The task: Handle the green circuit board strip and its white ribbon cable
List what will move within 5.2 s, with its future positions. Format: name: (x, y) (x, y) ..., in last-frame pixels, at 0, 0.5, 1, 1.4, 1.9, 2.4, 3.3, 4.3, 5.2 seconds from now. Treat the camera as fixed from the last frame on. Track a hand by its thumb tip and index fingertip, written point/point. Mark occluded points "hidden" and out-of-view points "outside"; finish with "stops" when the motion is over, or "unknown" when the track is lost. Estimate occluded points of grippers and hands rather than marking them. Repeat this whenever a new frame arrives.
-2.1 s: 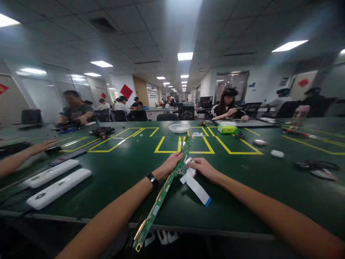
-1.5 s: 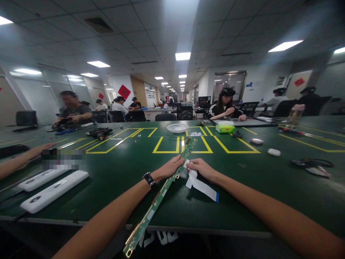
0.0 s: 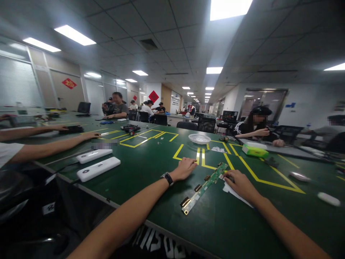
green circuit board strip: (205, 187) (206, 182) (202, 183) (211, 173) (207, 174) (207, 175) (205, 174) (190, 183) (196, 183)
white ribbon cable: (234, 193) (233, 192) (230, 192) (234, 189) (233, 189) (233, 188) (225, 196) (231, 203) (223, 203)
left hand: (197, 163)/(197, 162) (196, 163)/(198, 162) (196, 162)/(197, 162) (196, 163)/(197, 163) (196, 164)/(197, 163) (195, 165)/(197, 165) (205, 184)/(208, 179) (206, 168)/(201, 169) (210, 168)/(208, 171)
right hand: (226, 178)/(224, 178) (226, 177)/(222, 177) (223, 178)/(219, 177) (229, 176)/(227, 175) (227, 177)/(224, 176) (229, 177)/(224, 176) (217, 182)/(211, 181) (216, 185)/(218, 182) (212, 175)/(212, 180)

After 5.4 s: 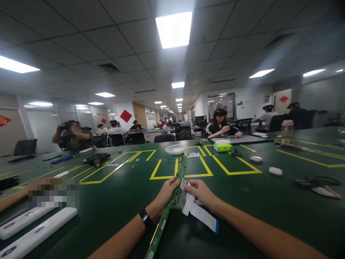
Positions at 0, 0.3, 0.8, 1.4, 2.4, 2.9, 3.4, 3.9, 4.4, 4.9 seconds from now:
green circuit board strip: (172, 200) (172, 201) (175, 204) (176, 201) (190, 196) (183, 198) (200, 178) (174, 199) (197, 177) (177, 192)
white ribbon cable: (199, 212) (199, 212) (205, 213) (204, 212) (219, 196) (212, 198) (224, 187) (194, 197) (211, 183) (197, 193)
left hand: (182, 179)/(181, 184) (182, 180)/(183, 182) (184, 184)/(188, 186) (183, 182)/(187, 187) (170, 175)/(173, 181) (169, 173)/(173, 180) (167, 175)/(170, 178) (164, 174)/(166, 175) (167, 179)/(169, 179) (168, 181)/(170, 182)
right hand: (183, 187)/(186, 191) (184, 186)/(185, 190) (185, 188)/(189, 195) (186, 187)/(189, 194) (206, 182)/(206, 182) (201, 183)/(200, 185) (216, 172)/(219, 176) (192, 189)/(190, 185) (210, 177)/(212, 178) (195, 185)/(195, 183)

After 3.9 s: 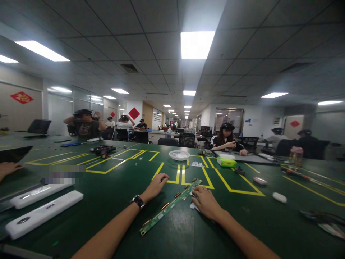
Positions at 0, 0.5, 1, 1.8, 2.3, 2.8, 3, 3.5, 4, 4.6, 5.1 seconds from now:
green circuit board strip: (174, 204) (198, 187) (177, 198) (162, 216) (167, 212) (168, 213) (167, 215) (166, 220) (169, 212) (167, 214) (166, 215)
white ribbon cable: (194, 206) (212, 196) (197, 203) (190, 214) (207, 200) (194, 213) (194, 214) (195, 215) (202, 222) (195, 224) (195, 224)
left hand: (168, 177)/(170, 179) (170, 182)/(171, 183) (170, 185)/(172, 186) (171, 185)/(172, 187) (173, 188)/(174, 188) (182, 203)/(186, 192) (181, 203)/(186, 190) (183, 204)/(181, 195) (186, 195)/(185, 189) (185, 187)/(182, 189) (185, 186)/(182, 189)
right hand: (193, 198)/(191, 194) (212, 189)/(213, 191) (196, 194)/(196, 193) (187, 205)/(182, 199) (205, 192)/(205, 190) (188, 204)/(186, 199) (189, 205)/(186, 198) (189, 203)/(191, 198) (191, 198)/(192, 198) (187, 196)/(188, 200) (187, 194)/(189, 200)

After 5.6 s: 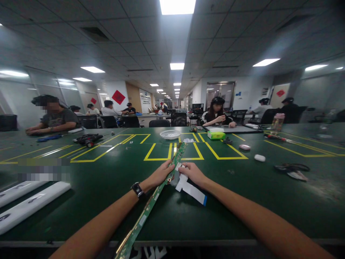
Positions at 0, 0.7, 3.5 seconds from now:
green circuit board strip: (158, 190) (159, 189) (181, 161)
white ribbon cable: (190, 189) (191, 188) (196, 175)
right hand: (178, 169)/(178, 172) (179, 167)/(180, 173) (191, 164)/(191, 162)

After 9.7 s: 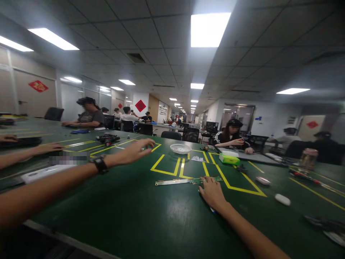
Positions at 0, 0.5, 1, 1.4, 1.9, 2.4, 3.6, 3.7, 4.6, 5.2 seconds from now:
green circuit board strip: (189, 181) (184, 183) (178, 192) (171, 198) (164, 203) (162, 210) (163, 213) (162, 216) (172, 205) (192, 183)
white ribbon cable: (212, 208) (211, 208) (209, 205) (205, 209) (203, 211) (198, 214) (200, 217) (202, 217) (201, 213) (214, 201)
left hand: (156, 157)/(159, 150) (187, 187)/(185, 185) (185, 190)/(186, 186) (186, 185)/(186, 185) (185, 175)/(184, 182) (185, 177)/(187, 177) (185, 178)/(187, 181) (186, 180)/(188, 183) (177, 167)/(184, 177) (167, 161)/(170, 166)
right hand: (201, 185)/(200, 178) (201, 190)/(198, 189) (204, 192)/(204, 191) (197, 192)/(194, 185) (191, 185)/(193, 189) (188, 185)/(193, 191) (187, 188)/(192, 193) (186, 190)/(191, 194) (190, 186)/(191, 190) (215, 183)/(216, 189)

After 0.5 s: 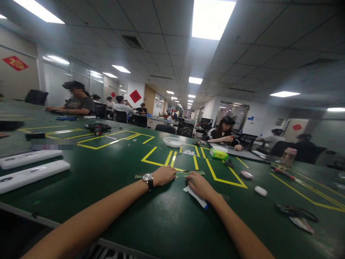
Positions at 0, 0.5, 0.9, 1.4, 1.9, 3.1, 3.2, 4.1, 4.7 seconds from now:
green circuit board strip: (174, 175) (167, 183) (160, 188) (152, 192) (150, 199) (150, 202) (149, 204) (160, 194) (181, 174)
white ribbon cable: (197, 197) (195, 195) (191, 199) (189, 200) (184, 202) (185, 205) (187, 205) (187, 202) (200, 191)
left hand: (176, 178)/(175, 176) (174, 181)/(175, 177) (175, 176)/(175, 176) (175, 167)/(173, 174) (174, 168)/(176, 169) (175, 169)/(176, 172) (175, 172)/(177, 175) (168, 159)/(174, 169) (157, 152)/(161, 158)
right hand: (189, 182)/(186, 181) (192, 183)/(192, 182) (185, 182)/(183, 177) (179, 176)/(181, 180) (177, 176)/(181, 182) (175, 179)/(180, 184) (175, 180)/(179, 184) (179, 176)/(179, 181) (203, 175)/(203, 181)

